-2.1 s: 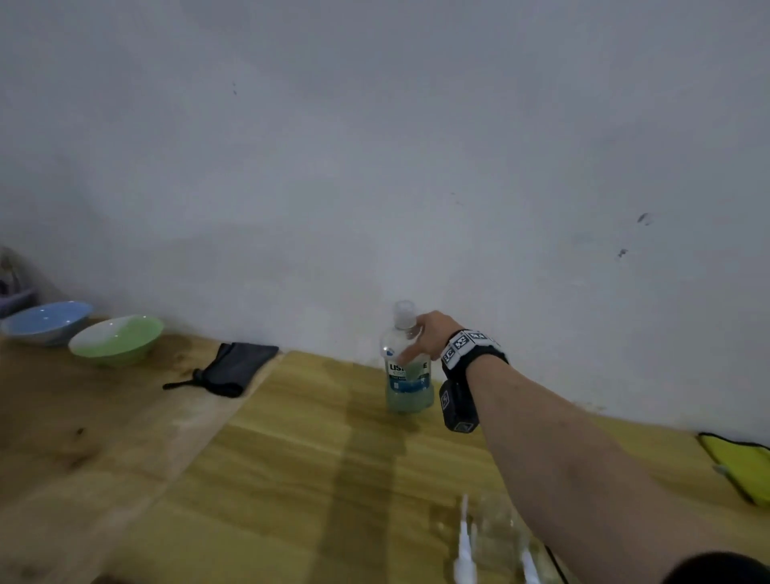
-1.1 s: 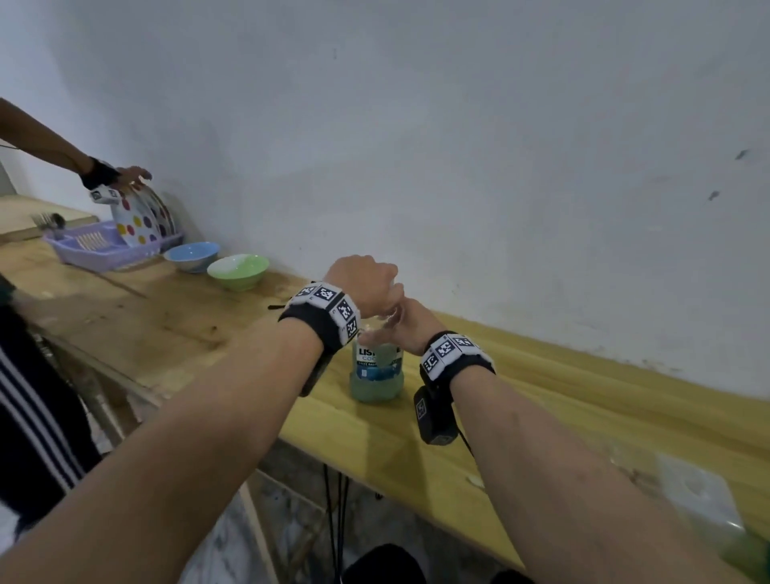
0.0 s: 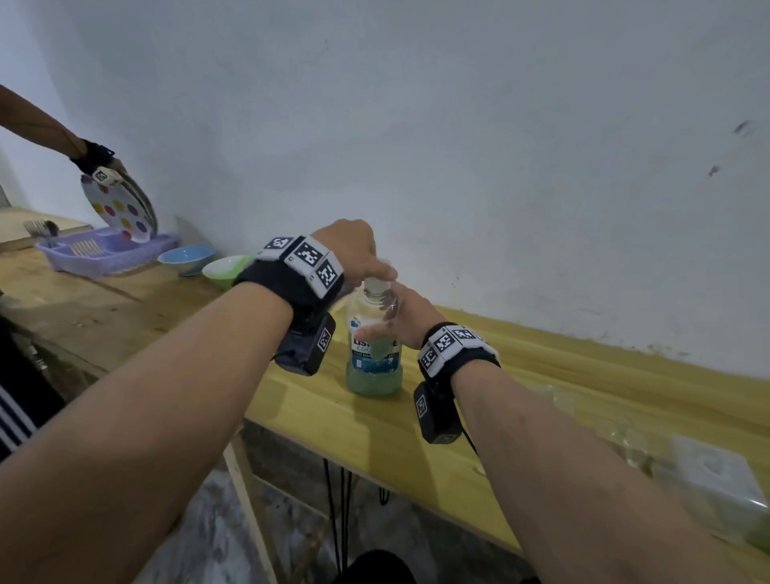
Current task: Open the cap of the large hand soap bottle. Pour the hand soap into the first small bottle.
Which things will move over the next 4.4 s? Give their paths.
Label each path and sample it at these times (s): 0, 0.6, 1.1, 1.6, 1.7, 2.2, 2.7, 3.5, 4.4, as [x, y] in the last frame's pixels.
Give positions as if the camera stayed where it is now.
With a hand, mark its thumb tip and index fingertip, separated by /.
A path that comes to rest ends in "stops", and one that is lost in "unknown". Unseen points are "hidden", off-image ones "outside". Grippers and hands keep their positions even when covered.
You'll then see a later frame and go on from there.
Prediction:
large clear bottle with blue label: [374, 344] [372, 341] [373, 337] [387, 338] [389, 338] [395, 335] [557, 278] [504, 316] [470, 347]
translucent white bottle cap: [378, 284] [374, 266] [367, 216] [328, 372] [330, 376] [346, 374] [346, 383] hidden hidden
small clear square bottle: [553, 403] [553, 403] [553, 403] [553, 403] [553, 403] [553, 403] [553, 403] [405, 382] [397, 381]
left hand: [398, 273]/[369, 271] [394, 277]/[381, 258] [386, 218]/[364, 216] [330, 387]/[331, 364] [330, 391]/[332, 367] [347, 393]/[344, 350] [535, 433]/[520, 361] [411, 393]/[401, 364] [404, 393]/[390, 368]
right hand: [349, 336]/[367, 295] [368, 351]/[372, 334] [369, 352]/[372, 335] [385, 352]/[386, 335] [386, 351]/[388, 335] [391, 347]/[396, 331] [544, 298]/[556, 282] [510, 327]/[506, 295] [491, 368]/[473, 340]

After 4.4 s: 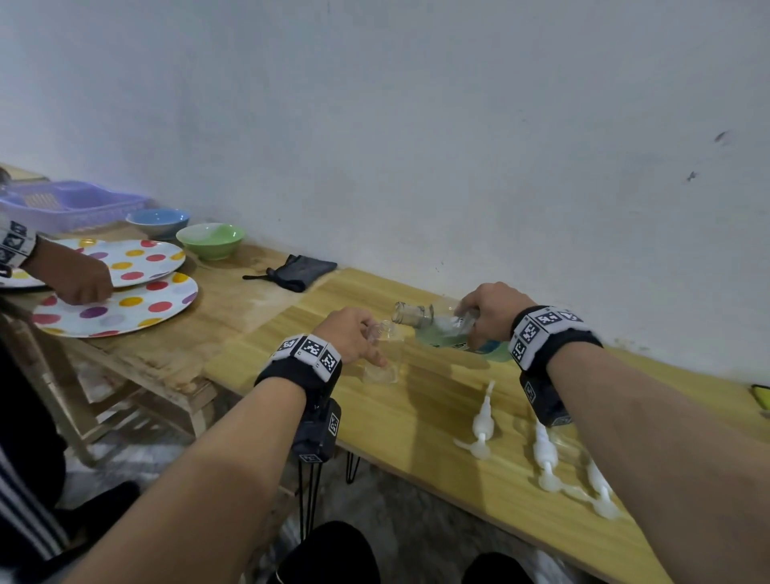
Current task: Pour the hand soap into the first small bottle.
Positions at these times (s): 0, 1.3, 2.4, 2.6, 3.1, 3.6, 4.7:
right hand: [473, 348]/[458, 320] [479, 334]/[459, 309] [479, 330]/[457, 307] [480, 326]/[457, 305] [480, 325]/[455, 304] stops

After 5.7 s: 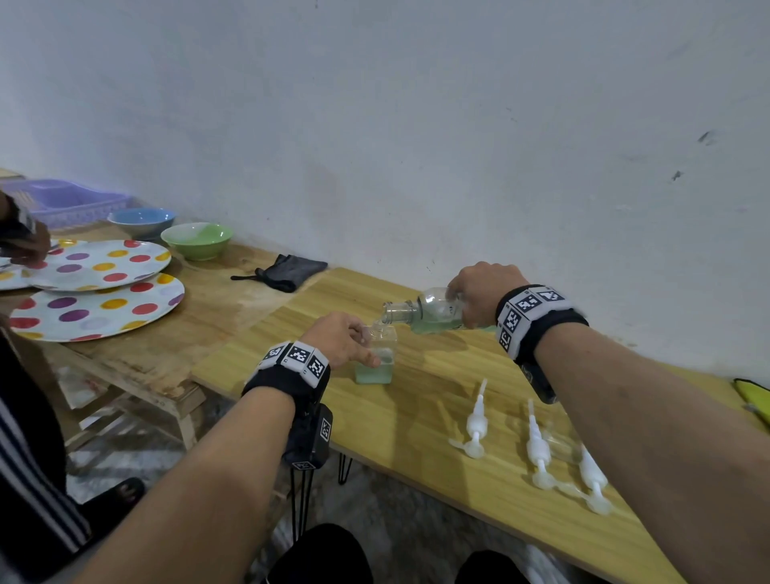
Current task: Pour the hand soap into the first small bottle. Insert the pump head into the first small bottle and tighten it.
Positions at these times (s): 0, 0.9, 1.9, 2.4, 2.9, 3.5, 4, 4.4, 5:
large clear bottle with blue label: [443, 311] [441, 324] [463, 295] [476, 294] stops
white pump head: [476, 424] [476, 424] [476, 424] [476, 424] [440, 366] [383, 291] [381, 316] stops
right hand: [467, 313]/[446, 298] [465, 340]/[447, 317] [452, 314]/[468, 296] [467, 365]/[471, 357] [448, 378]/[447, 361] [378, 276]/[383, 275] [370, 338]/[380, 318] [375, 346]/[390, 326] [372, 344]/[385, 318]

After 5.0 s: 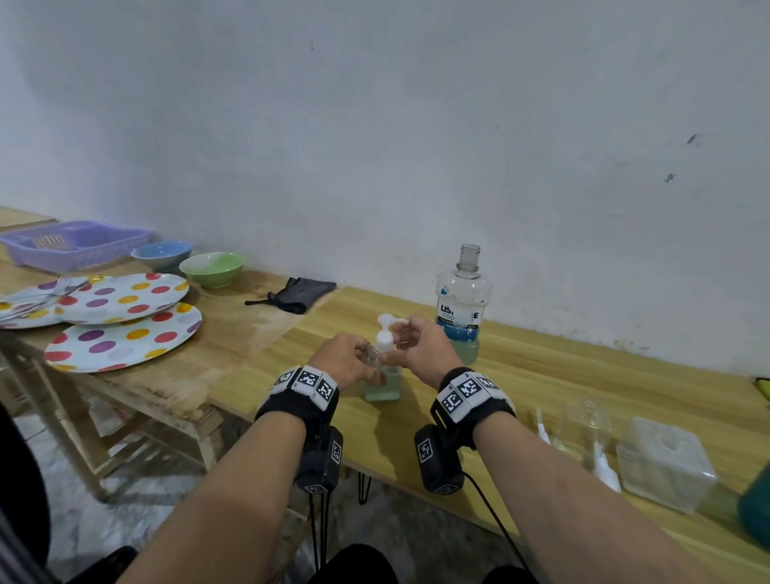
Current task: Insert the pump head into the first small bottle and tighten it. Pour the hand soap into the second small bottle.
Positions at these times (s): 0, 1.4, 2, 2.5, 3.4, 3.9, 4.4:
small clear square bottle: [383, 378] [406, 390] [435, 396] [447, 399] [437, 388] [418, 374] [407, 372]
white pump head: [385, 336] [409, 342] [443, 346] [458, 347] [448, 343] [429, 336] [413, 331]
left hand: [385, 387]/[377, 368] [409, 402]/[396, 383] [426, 383]/[433, 381] [444, 402]/[453, 392] [441, 403]/[435, 380] [426, 394]/[413, 374] [410, 385]/[404, 357]
right hand: [377, 360]/[390, 334] [393, 339]/[418, 348] [414, 347]/[446, 320] [431, 360]/[450, 301] [436, 339]/[450, 355] [460, 336]/[488, 298] [447, 332]/[466, 317]

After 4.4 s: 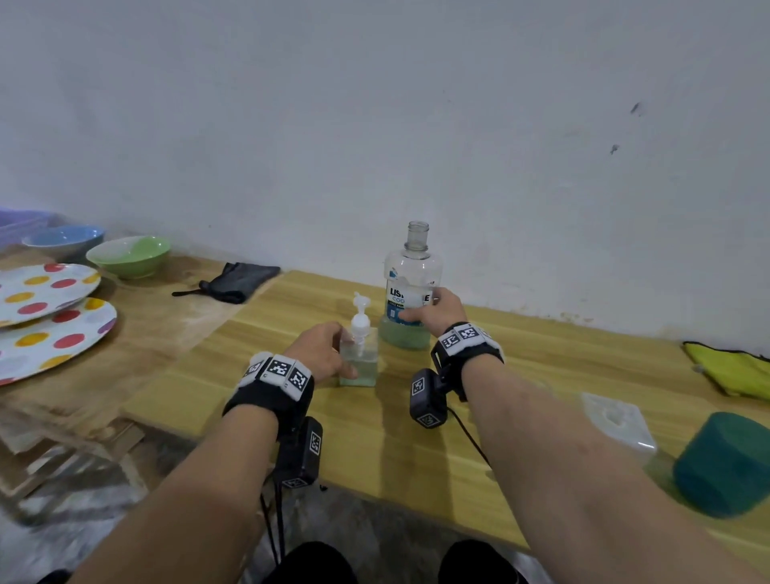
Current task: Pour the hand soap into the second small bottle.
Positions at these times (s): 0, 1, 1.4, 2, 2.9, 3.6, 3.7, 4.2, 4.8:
large clear bottle with blue label: [410, 293] [612, 277] [648, 306] [523, 327] [501, 339] [501, 330] [502, 330] [501, 325] [501, 323]
small clear square bottle: [359, 360] [349, 343] stops
small clear square bottle: [543, 411] [543, 411] [538, 402] [433, 367] [430, 358] stops
left hand: [359, 376]/[352, 346] [515, 424]/[494, 358] [536, 406]/[522, 377] [436, 370]/[424, 344] [432, 363]/[416, 333] stops
right hand: [397, 317]/[418, 300] [562, 293]/[577, 262] [599, 322]/[610, 292] [529, 345]/[516, 300] [529, 335]/[508, 332] [512, 321]/[513, 323] [512, 320]/[513, 322] [516, 315]/[515, 318] [513, 314]/[515, 313]

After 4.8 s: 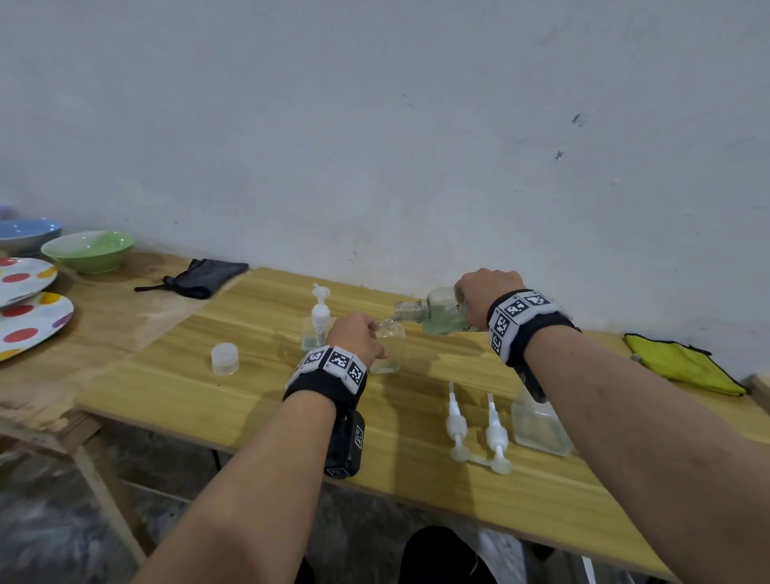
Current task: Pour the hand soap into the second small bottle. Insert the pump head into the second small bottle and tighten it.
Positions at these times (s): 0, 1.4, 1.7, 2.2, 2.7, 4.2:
large clear bottle with blue label: [449, 311] [448, 309] [449, 309] [448, 308] [448, 307] [481, 306]
right hand: [465, 305]/[468, 304] [463, 302]/[466, 299] [466, 303]/[466, 299] [463, 300]/[465, 297] [466, 299]/[465, 295] [464, 320]/[506, 293]

